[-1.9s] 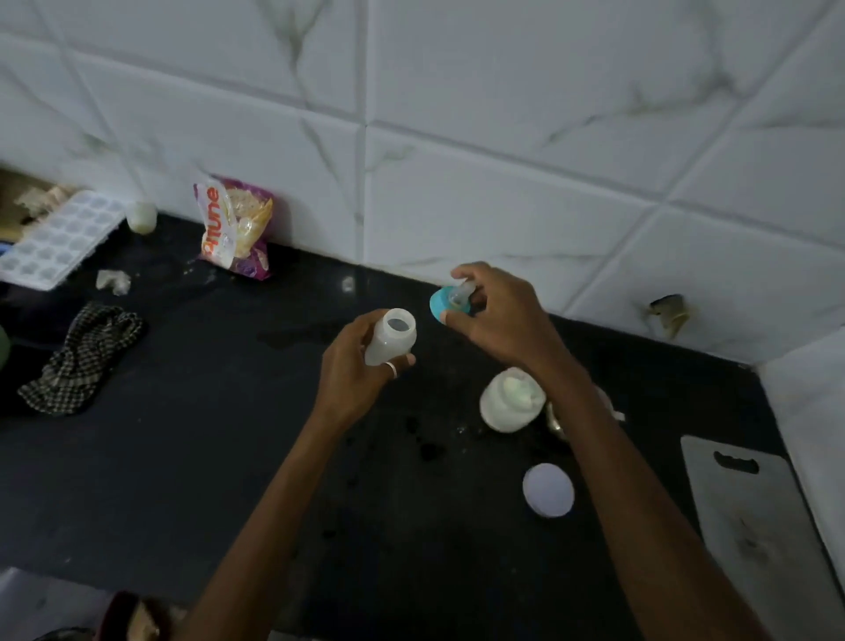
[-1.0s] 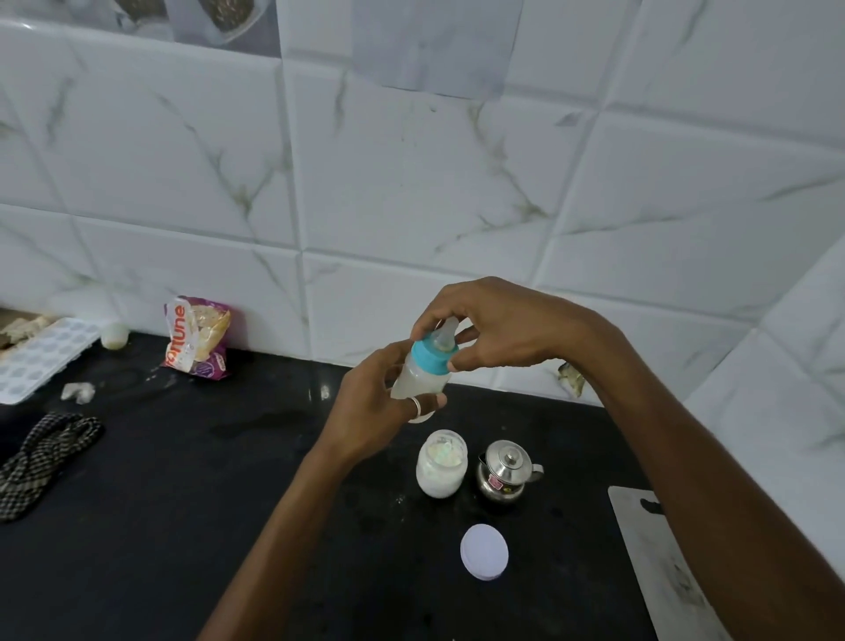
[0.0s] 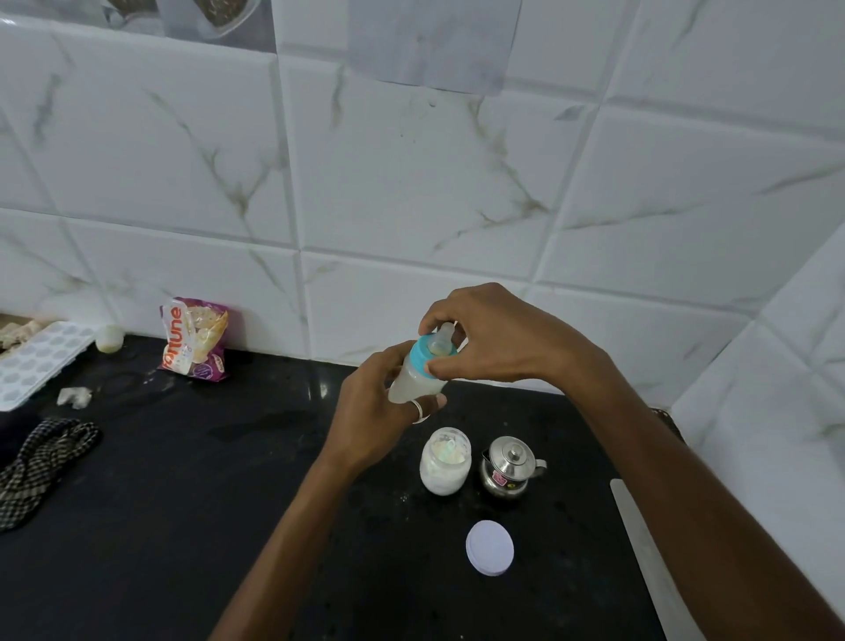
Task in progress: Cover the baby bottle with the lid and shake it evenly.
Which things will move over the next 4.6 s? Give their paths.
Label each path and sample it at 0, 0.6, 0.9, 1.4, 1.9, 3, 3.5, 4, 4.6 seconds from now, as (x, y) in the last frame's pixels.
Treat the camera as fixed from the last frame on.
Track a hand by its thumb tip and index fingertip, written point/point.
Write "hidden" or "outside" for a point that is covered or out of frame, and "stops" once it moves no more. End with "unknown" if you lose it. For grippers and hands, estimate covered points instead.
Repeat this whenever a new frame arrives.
blue bottle lid with nipple: (430, 353) (431, 353) (424, 353) (427, 358) (424, 358) (421, 355) (419, 353) (416, 350) (427, 325)
left hand: (442, 396)/(422, 344) (442, 397)/(419, 348) (442, 403)/(419, 348) (440, 399)/(414, 349) (435, 396)/(410, 346) (437, 404)/(414, 351) (436, 392)/(411, 346) (427, 401)/(424, 353) (421, 365)/(419, 328)
right hand: (427, 363)/(420, 331) (421, 374)/(414, 335) (400, 359)/(433, 346) (427, 372)/(411, 343) (438, 378)/(400, 340) (398, 363)/(432, 351) (423, 371)/(398, 341) (408, 377)/(389, 332) (397, 323)/(418, 297)

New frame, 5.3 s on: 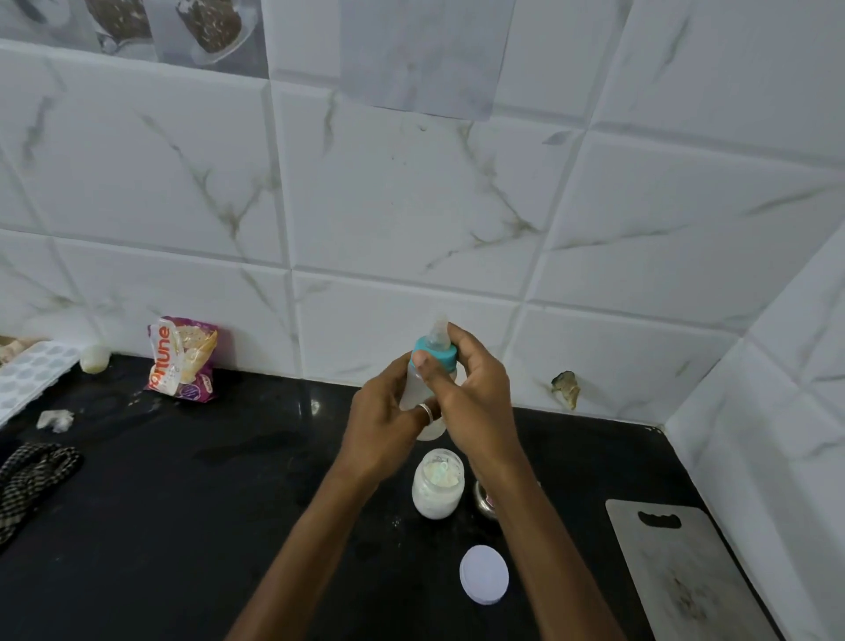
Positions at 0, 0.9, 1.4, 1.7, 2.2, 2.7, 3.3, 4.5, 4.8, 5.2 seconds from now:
clear plastic baby bottle: (426, 394) (485, 347) (484, 293) (485, 303) (489, 306) (504, 290) (481, 297) (515, 273) (493, 289) (503, 285)
blue bottle lid with nipple: (436, 350) (507, 303) (514, 241) (512, 249) (511, 247) (540, 237) (516, 242) (564, 234) (533, 239) (547, 233)
left hand: (436, 397)/(434, 352) (426, 381)/(412, 332) (429, 272)/(430, 256) (422, 265)/(426, 256) (413, 268)/(426, 259) (403, 264)/(417, 257) (406, 269)/(418, 261) (399, 273)/(411, 268) stops
right hand: (418, 353)/(436, 321) (473, 324)/(486, 305) (479, 269)/(494, 247) (485, 277)/(495, 251) (495, 274)/(495, 254) (499, 271)/(509, 246) (489, 273)/(492, 246) (508, 257)/(515, 235) (477, 270)/(497, 244) (489, 264)/(507, 238)

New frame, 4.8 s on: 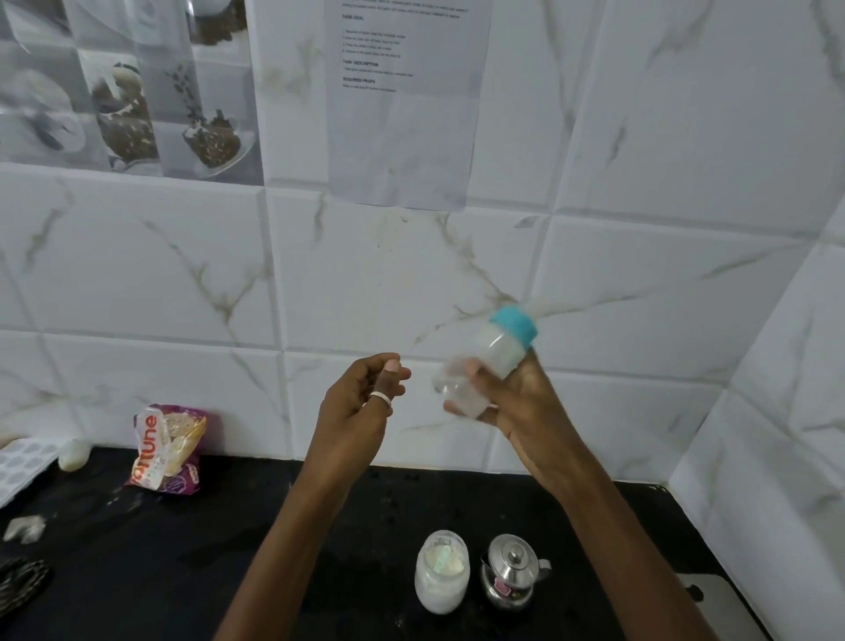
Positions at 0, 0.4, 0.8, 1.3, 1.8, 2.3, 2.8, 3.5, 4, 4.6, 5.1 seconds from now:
clear plastic baby bottle: (481, 373) (489, 368) (476, 375) (511, 354) (514, 362) (499, 375) (479, 386) (513, 358) (520, 356) (488, 382) (500, 355)
blue bottle lid with nipple: (514, 325) (525, 319) (504, 324) (552, 318) (555, 327) (528, 325) (503, 330) (552, 318) (562, 319) (518, 332) (540, 316)
right hand: (464, 359)/(480, 327) (475, 352)/(489, 321) (474, 361)/(480, 327) (502, 338)/(508, 320) (504, 351)/(509, 330) (492, 358)/(497, 334) (471, 375)/(480, 338) (507, 341)/(510, 323) (513, 344)/(517, 325) (483, 371)/(490, 338) (486, 338)/(495, 318)

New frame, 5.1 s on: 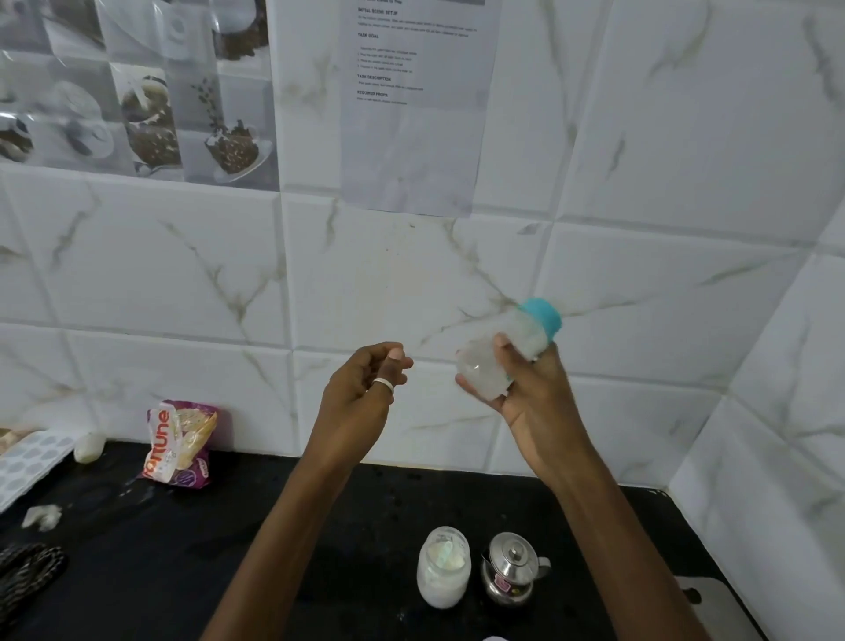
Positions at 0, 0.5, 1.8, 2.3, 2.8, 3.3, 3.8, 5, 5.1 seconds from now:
clear plastic baby bottle: (502, 353) (490, 340) (483, 338) (488, 343) (490, 345) (475, 345) (470, 355) (469, 358) (450, 383)
blue bottle lid with nipple: (540, 317) (529, 301) (517, 302) (519, 307) (518, 308) (507, 311) (498, 315) (503, 322) (470, 335)
left hand: (389, 351)/(402, 345) (377, 298)/(391, 298) (361, 281)/(380, 281) (356, 285)/(385, 289) (353, 286)/(383, 291) (357, 287)/(387, 293) (351, 290)/(381, 295) stops
right hand: (489, 337)/(498, 319) (478, 327)/(485, 311) (465, 323)/(479, 312) (472, 327)/(482, 319) (471, 327)/(488, 319) (470, 332)/(478, 313) (470, 335)/(473, 318) (466, 337)/(476, 325) (449, 356)/(458, 339)

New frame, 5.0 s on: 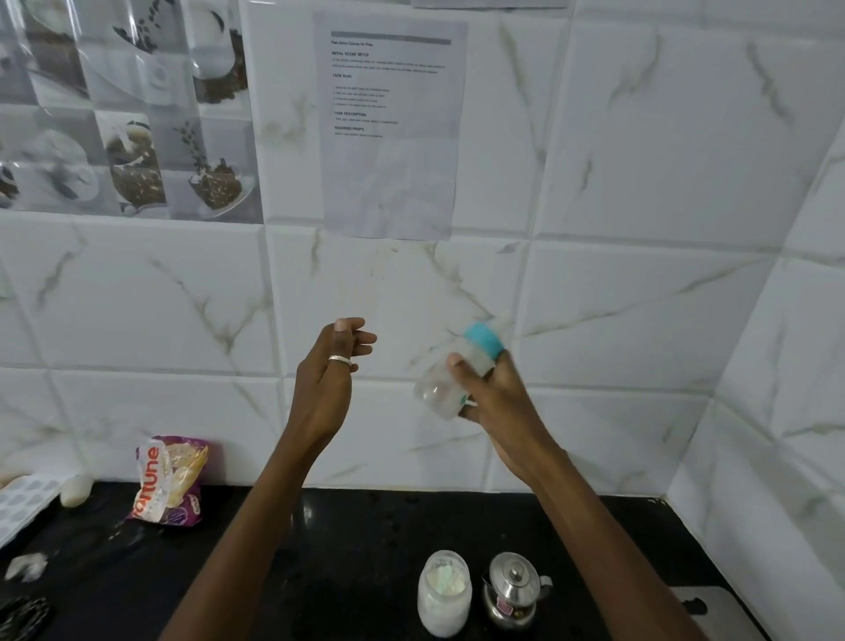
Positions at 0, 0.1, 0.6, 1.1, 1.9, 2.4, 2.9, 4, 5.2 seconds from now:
clear plastic baby bottle: (454, 378) (436, 404) (434, 408) (460, 374) (483, 356) (477, 351) (468, 385) (461, 362) (433, 404)
blue bottle lid with nipple: (485, 341) (454, 355) (448, 356) (487, 334) (509, 317) (495, 306) (474, 340) (489, 323) (447, 354)
right hand: (449, 359)/(460, 345) (434, 378)/(442, 360) (428, 380)/(439, 358) (454, 351)/(464, 341) (469, 346)/(483, 325) (457, 342)/(487, 303) (446, 373)/(477, 330) (451, 346)/(467, 323) (435, 378)/(440, 356)

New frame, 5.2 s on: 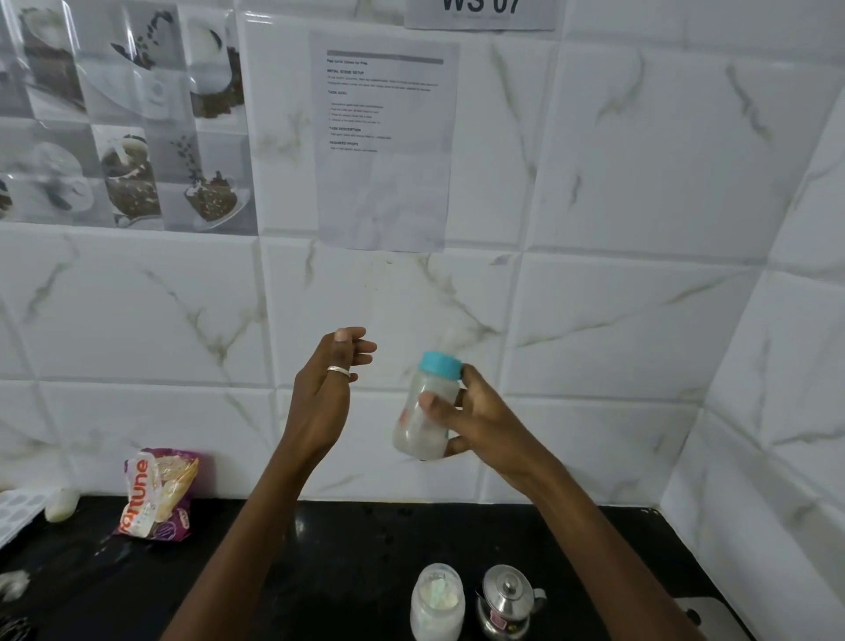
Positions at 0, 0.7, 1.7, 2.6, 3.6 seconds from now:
clear plastic baby bottle: (426, 415) (469, 373) (449, 400) (468, 367) (448, 390)
blue bottle lid with nipple: (441, 365) (504, 343) (473, 356) (504, 340) (472, 345)
right hand: (429, 390)/(434, 367) (459, 365)/(469, 348) (446, 384)/(456, 359) (464, 361)/(472, 341) (437, 381)/(455, 349)

